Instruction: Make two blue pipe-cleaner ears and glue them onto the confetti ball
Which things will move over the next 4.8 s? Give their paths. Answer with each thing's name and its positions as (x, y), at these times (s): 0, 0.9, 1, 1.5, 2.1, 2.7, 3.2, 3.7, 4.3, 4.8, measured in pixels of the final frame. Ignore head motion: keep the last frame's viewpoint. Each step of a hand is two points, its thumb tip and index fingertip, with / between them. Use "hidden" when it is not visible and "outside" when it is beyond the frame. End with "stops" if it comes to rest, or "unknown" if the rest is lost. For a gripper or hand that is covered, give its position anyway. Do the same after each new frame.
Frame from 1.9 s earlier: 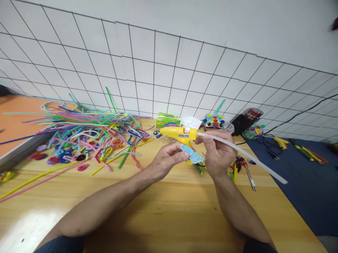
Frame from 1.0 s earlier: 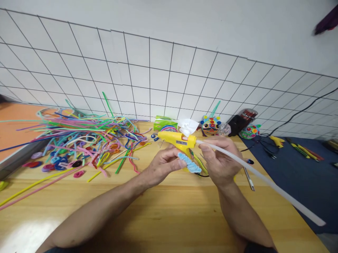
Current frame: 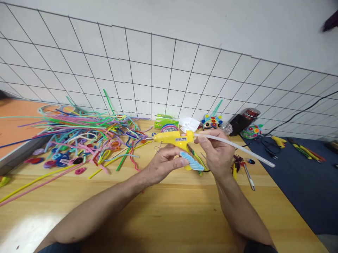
yellow hot glue gun: (178, 139) (176, 136) (178, 138) (196, 124) (198, 128) (196, 130) stops
long white glue stick: (236, 146) (227, 141) (228, 154) (234, 143) (241, 141) (243, 147) (241, 147) (242, 147) (240, 147) (239, 147)
blue pipe-cleaner ear: (192, 162) (191, 159) (192, 160) (190, 151) (160, 118) stops
left hand: (190, 160)/(188, 164) (189, 157)/(187, 163) (191, 159)/(187, 165) (188, 152)/(189, 154) (159, 118)/(157, 125) stops
right hand: (198, 136)/(198, 135) (198, 135)/(198, 134) (192, 139)/(188, 135) (205, 126)/(194, 126) (197, 135)/(192, 135) (194, 137)/(189, 137) (194, 137)/(190, 139) (193, 136)/(190, 141) (192, 137)/(191, 143) (190, 138)/(189, 144)

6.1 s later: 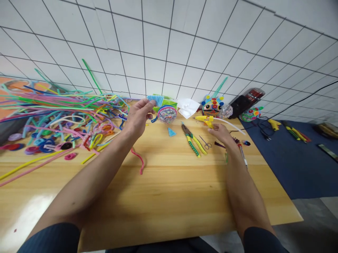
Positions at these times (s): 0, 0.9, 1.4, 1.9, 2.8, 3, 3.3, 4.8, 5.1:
blue pipe-cleaner ear: (156, 101) (155, 103) (158, 109) stops
left hand: (158, 101)/(151, 107) (154, 103)/(150, 107) (158, 108)/(156, 110) (158, 110)/(154, 112) (160, 109)/(157, 112) (161, 110)/(157, 112) (160, 111)/(157, 112) (160, 111)/(157, 114) (159, 112)/(157, 115)
right hand: (206, 129)/(209, 127) (163, 122)/(172, 106) (164, 122)/(172, 107) (164, 123)/(171, 107) (162, 122)/(170, 107) stops

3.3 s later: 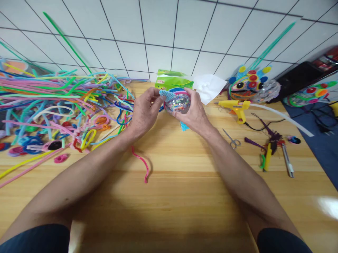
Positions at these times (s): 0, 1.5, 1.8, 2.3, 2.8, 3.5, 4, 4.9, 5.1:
confetti ball with pipe-cleaner rings: (177, 100) (177, 101) (176, 102) (176, 102) (164, 109) (163, 110) (164, 110) stops
left hand: (168, 95)/(164, 97) (167, 96)/(164, 100) (167, 97)/(164, 101) (168, 97)/(164, 103) (167, 101)/(168, 103) (169, 103)/(170, 103) (168, 102)/(169, 104) (170, 101)/(168, 105) (171, 101)/(167, 105)
right hand: (171, 112)/(181, 88) (170, 113)/(180, 89) (170, 113)/(180, 89) (172, 111)/(180, 90) (178, 99)/(175, 93) (173, 96)/(176, 95) stops

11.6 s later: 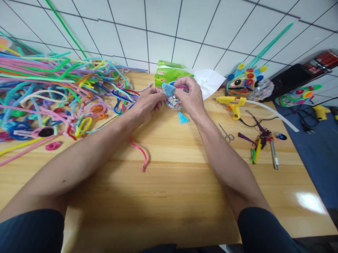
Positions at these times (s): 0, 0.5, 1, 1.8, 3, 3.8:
left hand: (168, 97)/(162, 98) (169, 97)/(162, 97) (172, 94)/(163, 98) (171, 93)/(164, 94) (171, 89)/(164, 88) (173, 86)/(165, 91)

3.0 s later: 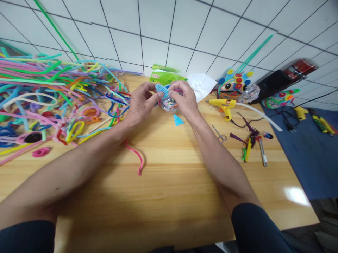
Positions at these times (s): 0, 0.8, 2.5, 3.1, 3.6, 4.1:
blue pipe-cleaner ear: (162, 91) (160, 93) hidden (162, 88) (152, 91) (149, 95)
right hand: (168, 92)/(169, 91) (167, 92)/(167, 93) (191, 76)/(189, 77) (177, 106)/(181, 95) (183, 116)/(184, 117) (186, 125)/(188, 128)

